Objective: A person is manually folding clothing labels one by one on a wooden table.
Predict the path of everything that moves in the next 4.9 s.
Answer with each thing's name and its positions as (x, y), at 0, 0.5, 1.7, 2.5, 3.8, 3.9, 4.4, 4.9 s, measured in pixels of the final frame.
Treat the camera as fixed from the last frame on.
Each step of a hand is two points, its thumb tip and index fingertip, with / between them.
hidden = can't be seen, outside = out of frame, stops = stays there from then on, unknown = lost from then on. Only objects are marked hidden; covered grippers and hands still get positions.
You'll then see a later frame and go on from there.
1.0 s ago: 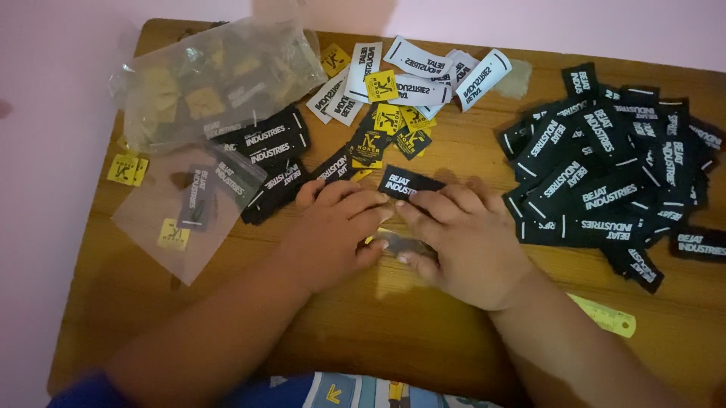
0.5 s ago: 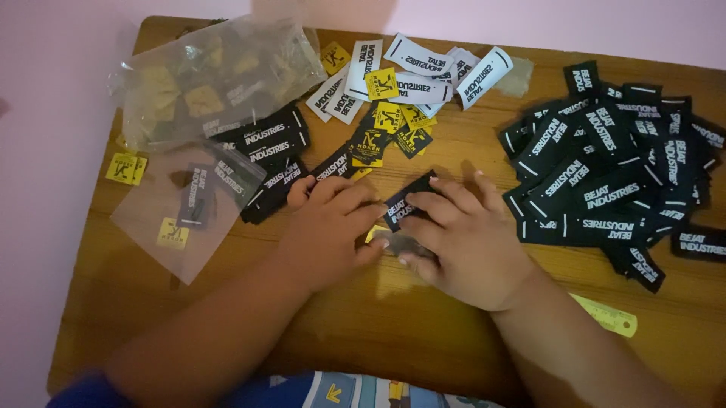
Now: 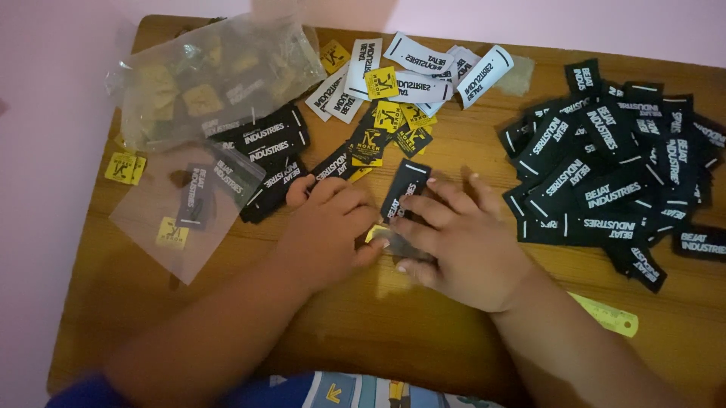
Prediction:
black clothing label with white lettering: (404, 195) (397, 193) (397, 194) (401, 191) (404, 236) (400, 240) (404, 231) (399, 224)
left hand: (382, 240)/(373, 223) (382, 240)/(370, 227) (384, 237)/(372, 226) (384, 237)/(376, 222) (390, 241)/(387, 238) (393, 244)/(386, 244) (381, 223)/(379, 232) (383, 234)/(383, 209)
right hand: (400, 269)/(393, 224) (401, 267)/(389, 230) (402, 268)/(390, 235) (405, 246)/(403, 220) (410, 240)/(411, 223) (405, 242)/(401, 235) (430, 224)/(425, 224) (429, 231)/(417, 224)

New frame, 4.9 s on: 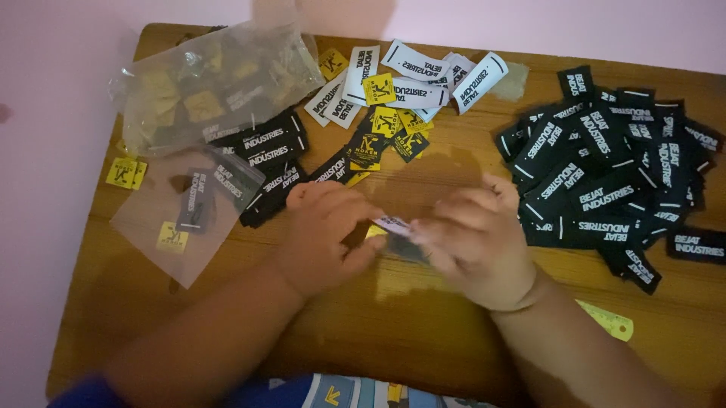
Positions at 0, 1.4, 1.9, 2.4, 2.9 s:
black clothing label with white lettering: (396, 227) (395, 248) (392, 235) (394, 243) (390, 238)
left hand: (381, 237)/(380, 213) (389, 252)/(391, 253) (367, 223)/(366, 222) (382, 237)/(384, 238) (386, 261)/(389, 255)
right hand: (425, 234)/(414, 227) (401, 253)/(399, 257) (414, 236)/(418, 238) (407, 249)/(404, 245) (398, 254)/(399, 252)

